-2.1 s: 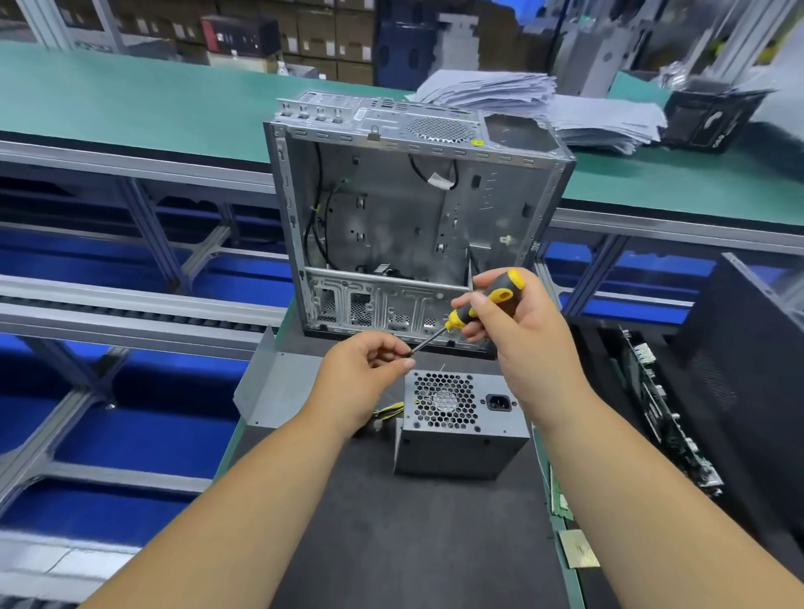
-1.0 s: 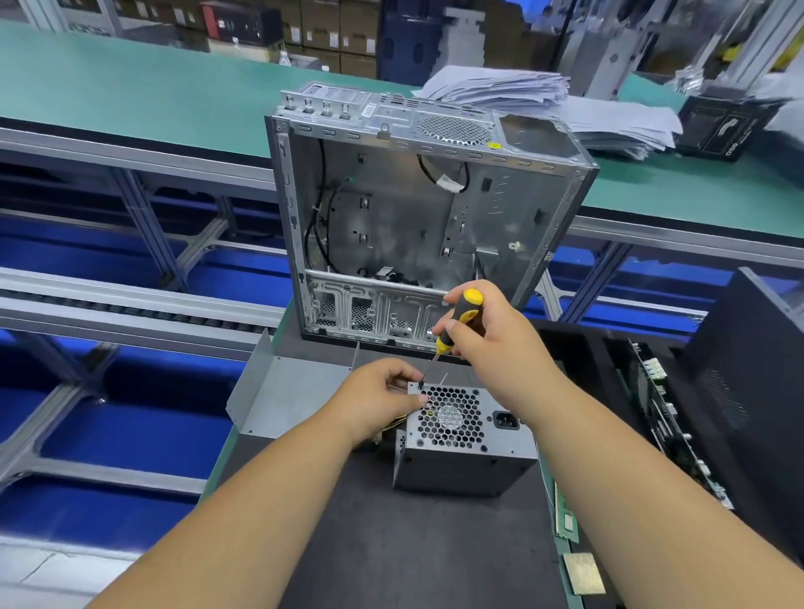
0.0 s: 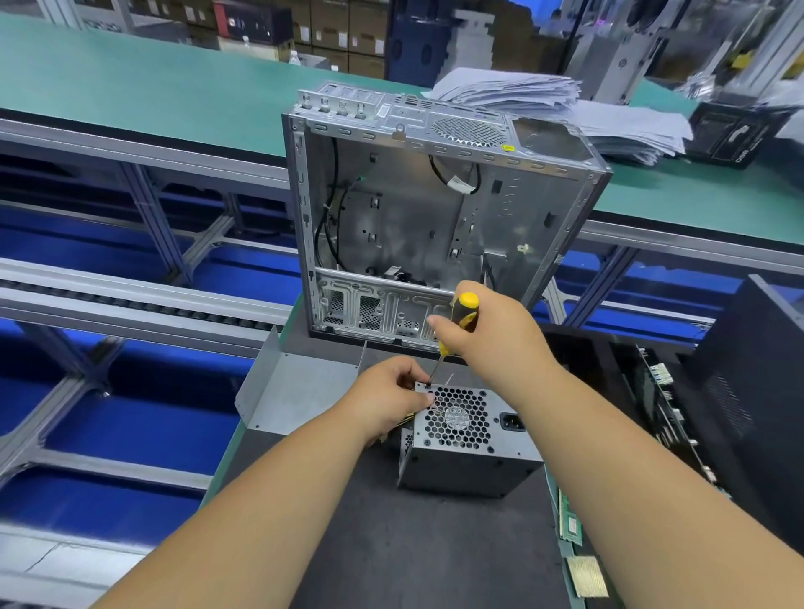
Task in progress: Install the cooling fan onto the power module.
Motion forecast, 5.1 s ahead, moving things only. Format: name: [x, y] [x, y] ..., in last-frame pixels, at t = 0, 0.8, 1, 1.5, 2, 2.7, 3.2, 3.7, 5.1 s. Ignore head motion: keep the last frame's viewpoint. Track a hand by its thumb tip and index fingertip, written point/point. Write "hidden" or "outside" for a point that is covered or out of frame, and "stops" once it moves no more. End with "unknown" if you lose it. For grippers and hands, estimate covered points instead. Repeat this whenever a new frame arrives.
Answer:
right hand: [428, 317]/[465, 325] [427, 320]/[450, 312] [426, 311]/[447, 298] [455, 306]/[435, 279] [450, 280]/[479, 303] [451, 281]/[493, 310] [428, 299]/[468, 297] [447, 311]/[452, 306] [448, 314]/[432, 305]

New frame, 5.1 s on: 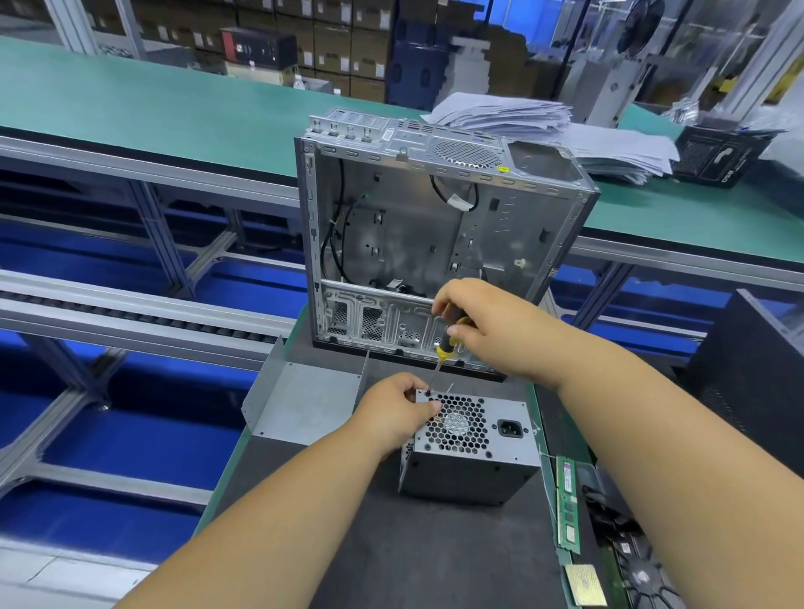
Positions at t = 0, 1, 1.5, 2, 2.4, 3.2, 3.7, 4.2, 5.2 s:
yellow and black screwdriver: [447, 344] [445, 344] [449, 350] [444, 344] [442, 343] [435, 348] [438, 348] [455, 350] [590, 558]
power supply module with cables: [469, 446] [469, 445] [469, 446] [469, 446] [468, 445] [459, 444] [467, 445] [470, 446] [477, 480]
left hand: [439, 398]/[430, 387] [439, 399]/[429, 388] [439, 400]/[429, 391] [437, 398]/[428, 389] [437, 398]/[426, 388] [437, 398]/[427, 389] [439, 400]/[427, 394] [439, 402]/[430, 397] [428, 428]/[438, 438]
right hand: [448, 324]/[432, 316] [437, 324]/[425, 315] [435, 309]/[477, 321] [443, 324]/[440, 312] [436, 324]/[432, 308] [419, 319]/[447, 315] [439, 331]/[427, 315] [454, 325]/[466, 322] [584, 556]/[595, 574]

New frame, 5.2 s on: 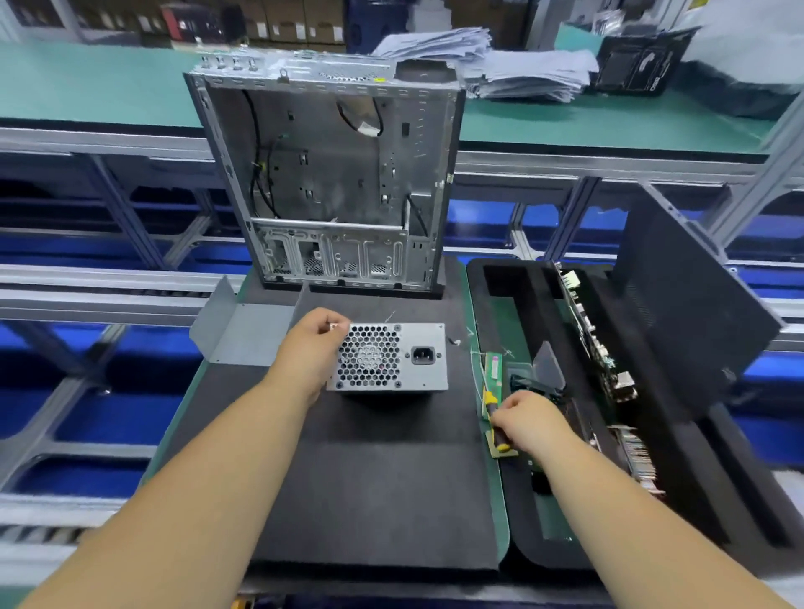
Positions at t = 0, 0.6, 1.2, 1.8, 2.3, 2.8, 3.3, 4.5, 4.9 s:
yellow and black screwdriver: [494, 414] [490, 439] stops
power supply module with cables: [389, 360] [389, 386] [388, 381] [386, 370] [391, 383] [400, 381] [407, 377] stops
left hand: [343, 322]/[351, 328] [341, 346]/[344, 342] [339, 341]/[363, 338] [344, 375]/[361, 362] [354, 391]/[362, 371] [390, 370]/[402, 364] [408, 356]/[417, 353] [421, 374]/[417, 379] [420, 374]/[417, 380]
right hand: [494, 417]/[501, 428] [450, 376]/[453, 370] [430, 359]/[425, 350] [426, 384]/[422, 374] [461, 378]/[450, 379] [454, 393]/[449, 392] [442, 402]/[429, 399] [436, 411]/[422, 399] [443, 403]/[426, 400]

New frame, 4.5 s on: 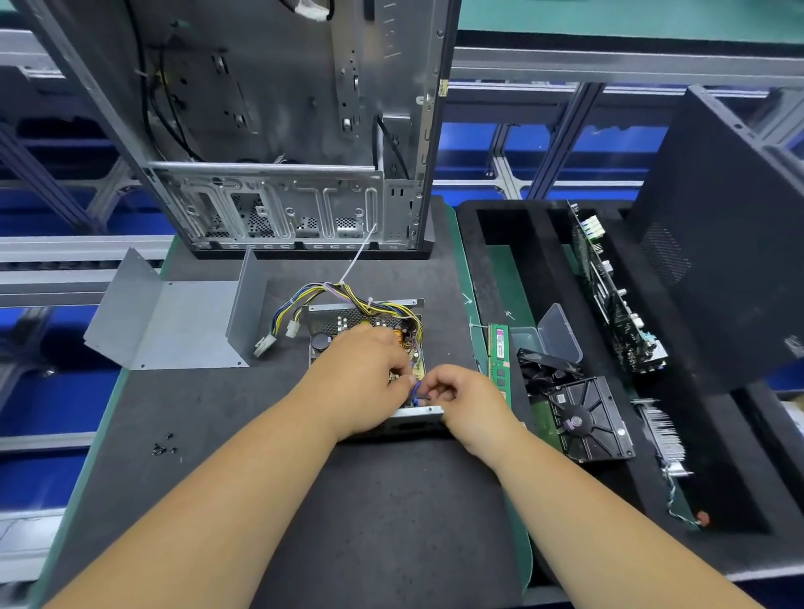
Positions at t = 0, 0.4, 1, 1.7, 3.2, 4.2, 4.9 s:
power supply module with cables: [400, 374] [398, 376] [391, 381] [344, 379] [386, 408] [377, 394] [375, 393]
left hand: [415, 374]/[411, 379] [414, 374]/[411, 380] [390, 345]/[398, 338] [340, 303]/[350, 287] [280, 383]/[306, 376] [306, 275]/[309, 299] [302, 269]/[308, 292]
right hand: [434, 407]/[417, 399] [442, 398]/[422, 401] [435, 393]/[420, 396] [387, 423]/[395, 409] [424, 357]/[448, 314] [352, 318]/[343, 293] [347, 310]/[334, 298]

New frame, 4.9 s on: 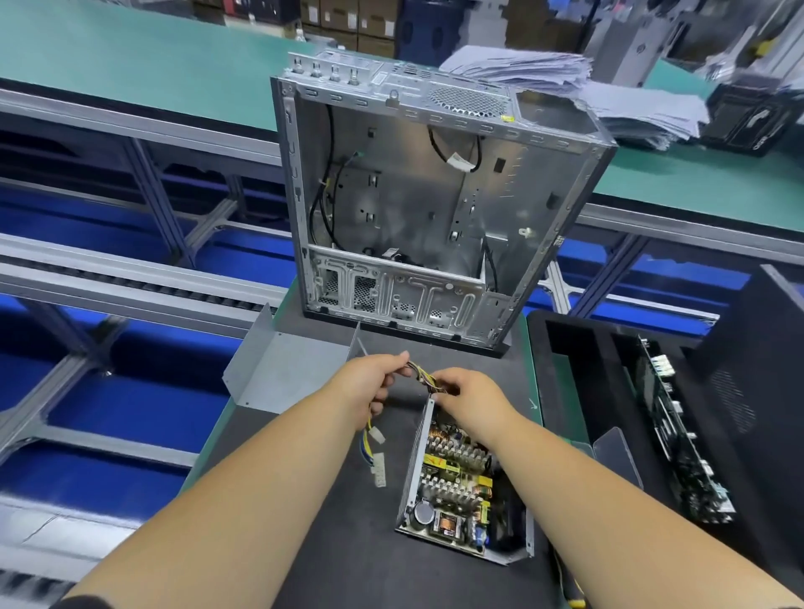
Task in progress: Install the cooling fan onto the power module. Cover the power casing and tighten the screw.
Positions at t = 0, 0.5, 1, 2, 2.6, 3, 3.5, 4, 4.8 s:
power supply module with cables: [462, 485] [463, 484] [463, 488] [473, 509] stops
gray U-shaped metal cover: [294, 369] [294, 369] [282, 368] [357, 315] [481, 349] [514, 367] [560, 365] [483, 400] [497, 435]
left hand: [408, 353]/[411, 375] [371, 393]/[378, 382] [353, 371]/[335, 370] [305, 315]/[317, 313] [415, 339]/[435, 329] [461, 339]/[474, 337] [544, 423]/[541, 416] [464, 351]/[469, 366] [413, 382]/[418, 379]
right hand: [433, 395]/[422, 381] [441, 393]/[417, 399] [438, 393]/[421, 396] [450, 353]/[438, 353] [504, 432]/[574, 276] [512, 460]/[600, 295] [527, 364]/[614, 318] [505, 450]/[560, 279] [515, 499]/[487, 334]

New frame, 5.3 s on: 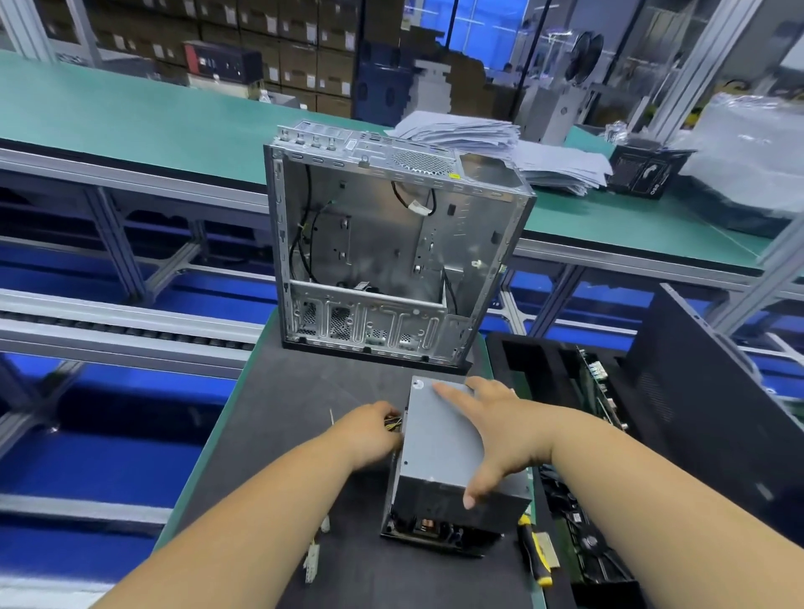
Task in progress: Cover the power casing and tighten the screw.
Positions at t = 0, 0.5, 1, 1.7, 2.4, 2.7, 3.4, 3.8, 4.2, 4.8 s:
power supply module with cables: [440, 520] [439, 524] [440, 528] [446, 530] [447, 526] [455, 428] [449, 417] [443, 415] stops
gray U-shaped metal cover: [452, 452] [451, 456] [445, 469] [447, 472] [443, 475] [440, 443] [434, 436] stops
left hand: [403, 434]/[400, 415] [407, 430]/[403, 413] [405, 410]/[405, 419] [410, 438]/[399, 416] [413, 434]/[405, 425] [406, 408]/[405, 389] [393, 380]/[386, 391] [391, 383]/[384, 370] [388, 390]/[393, 373] [391, 390]/[389, 375]
right hand: [469, 504]/[438, 379] [464, 513]/[434, 383] [455, 531]/[430, 400] [435, 473]/[452, 397] [461, 435]/[479, 447] [459, 416]/[488, 399] [478, 415]/[476, 393] [476, 387]/[466, 392] [477, 391]/[467, 399] [480, 395]/[470, 397]

